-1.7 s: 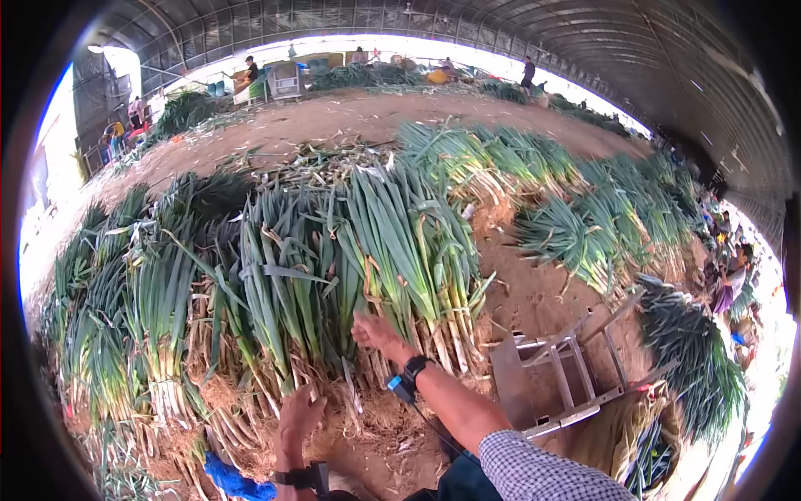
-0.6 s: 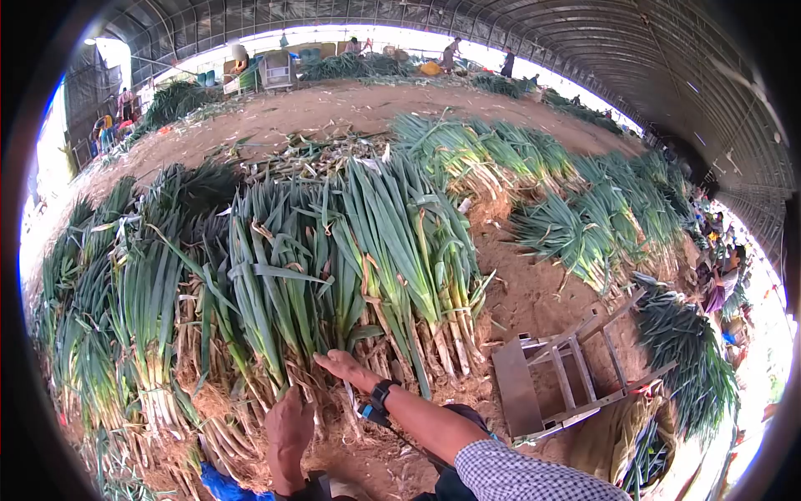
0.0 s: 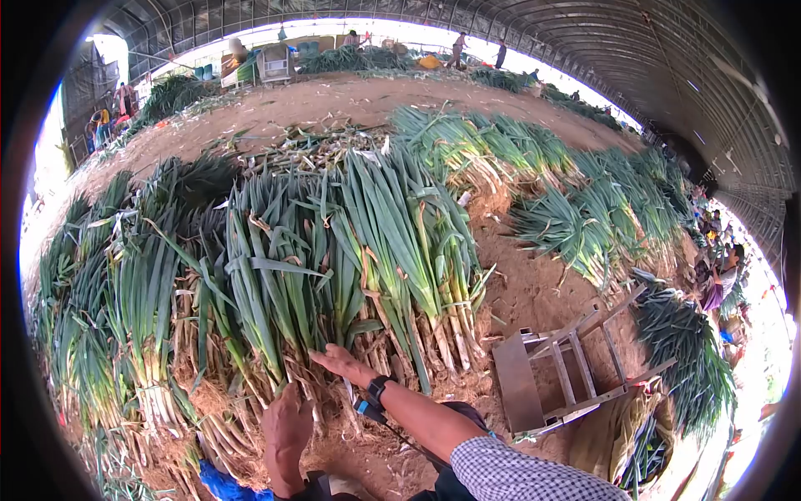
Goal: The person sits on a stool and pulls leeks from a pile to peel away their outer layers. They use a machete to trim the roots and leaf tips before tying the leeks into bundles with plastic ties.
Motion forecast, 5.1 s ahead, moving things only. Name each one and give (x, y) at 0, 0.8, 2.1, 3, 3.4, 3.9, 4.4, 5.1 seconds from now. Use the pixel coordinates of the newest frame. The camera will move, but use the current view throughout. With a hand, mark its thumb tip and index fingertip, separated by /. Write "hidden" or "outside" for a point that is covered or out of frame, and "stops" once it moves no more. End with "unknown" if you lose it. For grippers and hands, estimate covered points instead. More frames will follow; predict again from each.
loose bunch of leeks: (275, 282) (275, 282) (263, 303) (265, 315) (266, 310) (273, 310) (268, 321) (268, 321)
handful of thick leeks: (400, 250) (400, 250) (400, 250) (400, 250) (400, 250) (400, 250) (400, 250) (408, 268)
left hand: (309, 403)/(292, 389) (279, 400)/(268, 388) (303, 405)/(260, 393) (296, 409)/(267, 399) (296, 409)/(270, 399) (306, 400)/(277, 397) (407, 380)/(383, 361) (371, 412)/(349, 395)
right hand: (328, 343)/(311, 352) (305, 356)/(317, 348) (268, 375)/(277, 351) (337, 305)/(357, 293) (318, 316)/(337, 295) (494, 236)/(492, 235) (591, 251)/(588, 246) (428, 343)/(442, 336)

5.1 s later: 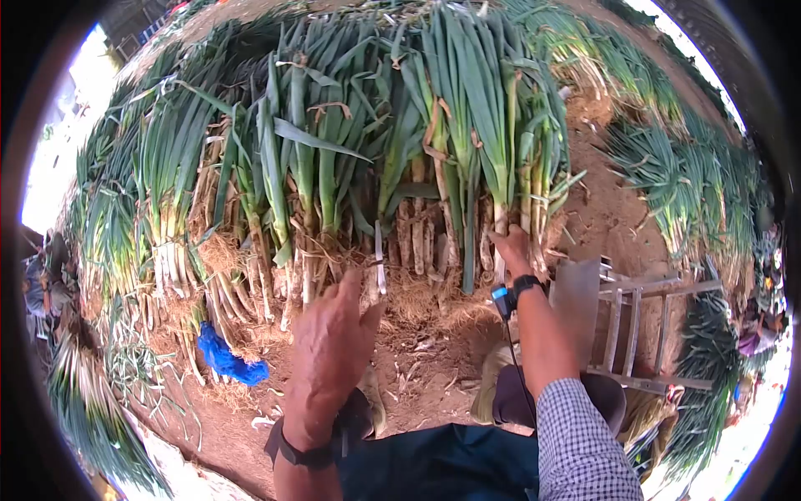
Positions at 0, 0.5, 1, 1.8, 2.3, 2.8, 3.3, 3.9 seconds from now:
handful of thick leeks: (486, 138) (472, 137) (473, 135) (367, 130) stops
left hand: (379, 309)/(357, 277) (403, 335)/(381, 295) (379, 324)/(362, 294) (366, 308)/(346, 274) (369, 286)/(349, 255) (383, 280)/(378, 273) (358, 302)/(350, 284) (334, 313)/(320, 285)
right hand: (486, 233)/(506, 231) (446, 235)/(475, 220) (453, 238)/(458, 234) (381, 219)/(390, 206) (347, 139)/(384, 127) (413, 164)/(426, 152) (460, 236)/(471, 231) (465, 236)/(485, 232)

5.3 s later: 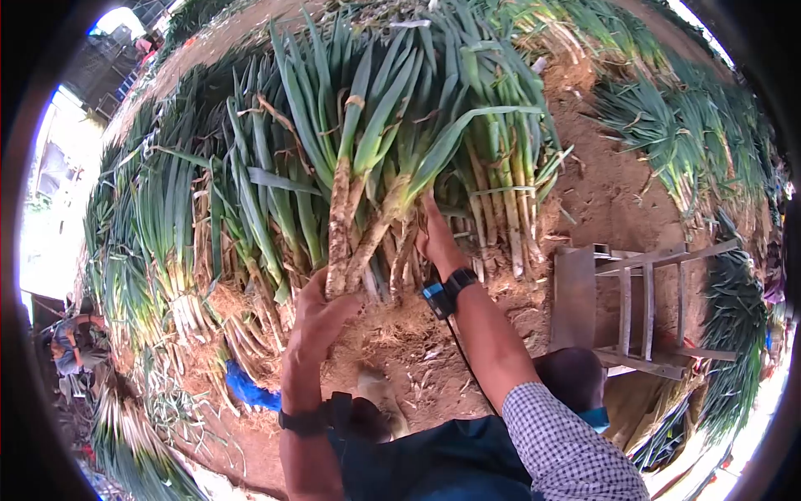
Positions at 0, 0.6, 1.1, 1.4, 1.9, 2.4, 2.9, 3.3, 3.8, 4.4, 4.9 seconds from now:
handful of thick leeks: (360, 157) (282, 141) (293, 146) (288, 146) (286, 147) (287, 150) (289, 144) (282, 152) (296, 144) (303, 143) (305, 142)
tied bundle of leeks: (503, 144) (503, 144) (503, 144) (503, 144) (503, 144) (503, 144) (503, 144) (503, 144) (503, 144) (492, 111) (493, 123)
left hand: (356, 298)/(348, 267) (307, 323)/(293, 290) (311, 281)/(285, 273) (312, 278)/(292, 271) (311, 279)/(291, 270) (315, 280)/(296, 271) (317, 276)/(302, 266) (318, 281)/(303, 270) (321, 276)/(292, 272) (329, 284)/(305, 266) (480, 264)/(458, 234)
right hand: (433, 195)/(415, 195) (270, 210)/(302, 172) (306, 205)/(313, 203) (395, 239)/(404, 217) (383, 259)/(390, 259) (317, 155)/(352, 134) (372, 93)/(397, 94) (323, 100)/(345, 91) (437, 218)/(440, 220) (508, 176)/(506, 172) (521, 186)/(509, 165)

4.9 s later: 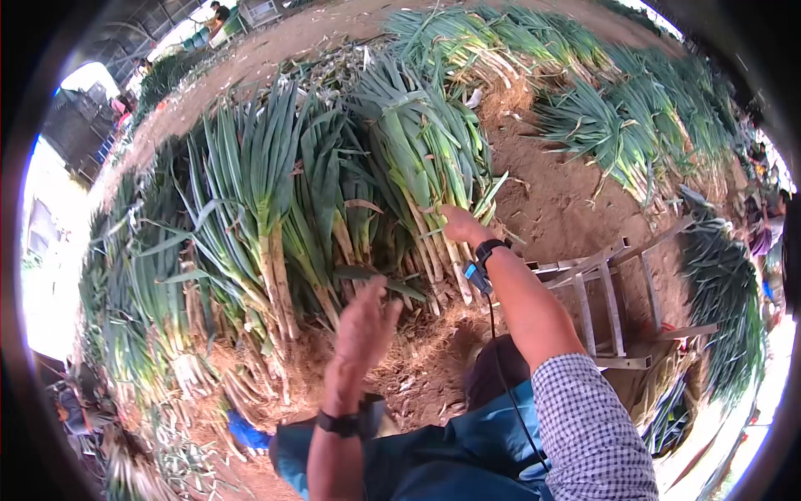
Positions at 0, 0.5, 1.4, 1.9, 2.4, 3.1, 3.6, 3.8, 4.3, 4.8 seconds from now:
tied bundle of leeks: (428, 169) (427, 170) (405, 204) (401, 197) (414, 205) (416, 201) (268, 200) (262, 211) (270, 215) (267, 197)
long leek leaf: hidden hidden hidden hidden hidden hidden (410, 203) (400, 208) (401, 112) (277, 171)
left hand: (397, 303)/(381, 281) (412, 348)/(403, 339) (385, 332)/(339, 304) (377, 330)/(334, 303) (377, 250)/(353, 246) (387, 242)/(358, 217) (249, 258)/(221, 258) (286, 243)/(235, 236) (305, 240)/(258, 222) (280, 228)/(256, 236)
right hand: (450, 225)/(439, 208) (443, 245)/(448, 225) (372, 291)/(376, 288) (452, 197)/(460, 194) (446, 231)/(436, 228) (434, 245)/(420, 247) (312, 204)/(321, 215) (303, 220)/(313, 228) (419, 115)/(410, 123) (248, 248)/(258, 245)

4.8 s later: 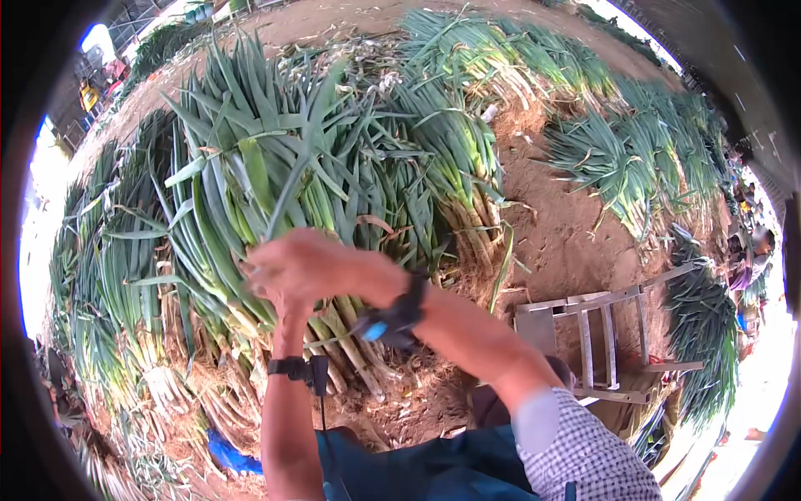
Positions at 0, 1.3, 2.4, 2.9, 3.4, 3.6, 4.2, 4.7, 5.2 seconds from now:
tied bundle of leeks: (269, 200) (263, 204) (286, 213) (311, 229) (286, 252) (292, 243) stops
long leek leaf: (297, 175) (307, 206) (307, 206) (307, 206) (307, 206) (307, 206) (366, 243) (393, 395) outside
machete: hidden hidden hidden (637, 444) (637, 442) (635, 439) (658, 443) (703, 433) (711, 402)
left hand: (285, 243)/(256, 250) (321, 261)/(266, 237) (306, 256)/(255, 238) (300, 266)/(266, 240) (304, 310)/(285, 283) (309, 319)/(277, 303) (325, 362)/(323, 355) outside unknown
right hand: (261, 282)/(272, 276) (462, 241)/(462, 238) (638, 290)/(635, 276) (584, 492)/(586, 492) (604, 479)/(612, 469) (601, 473)/(607, 468) (621, 470)/(626, 466) (656, 455)/(661, 450) (667, 436)/(673, 430)

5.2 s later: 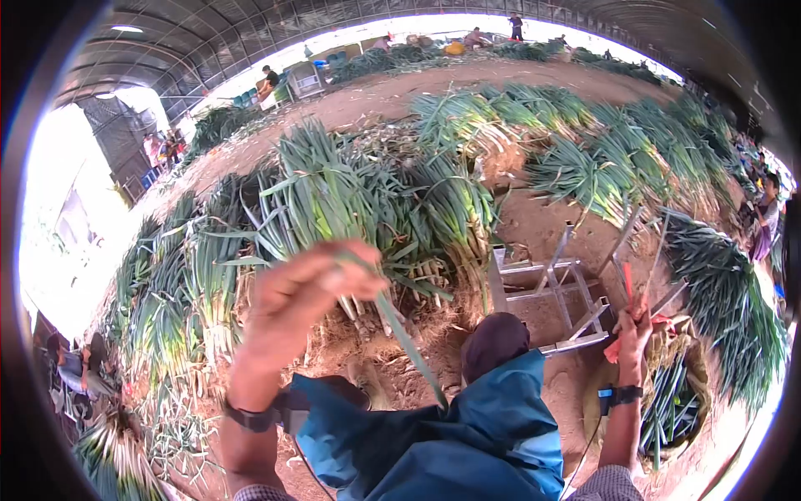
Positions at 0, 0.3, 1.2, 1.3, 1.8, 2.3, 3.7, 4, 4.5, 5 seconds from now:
long leek leaf: (400, 332) (428, 337) hidden hidden hidden hidden hidden hidden hidden hidden
machete: (656, 261) (618, 271) (446, 275) (447, 283) (446, 300) (448, 311) (441, 304) (437, 294) (457, 303) (447, 305)
left hand: (339, 278)/(364, 262) (406, 293)/(407, 301) (403, 302)/(407, 305) (404, 295)/(409, 298) (417, 280)/(417, 278) stops
right hand: (625, 313)/(630, 306) (600, 302)/(603, 296) (462, 325)/(462, 322) (460, 328)/(460, 326) (461, 332)/(462, 337) (463, 344)/(467, 341) (450, 328)/(454, 335) (451, 313)/(447, 324) (466, 344)/(473, 343) (465, 331)/(469, 330)

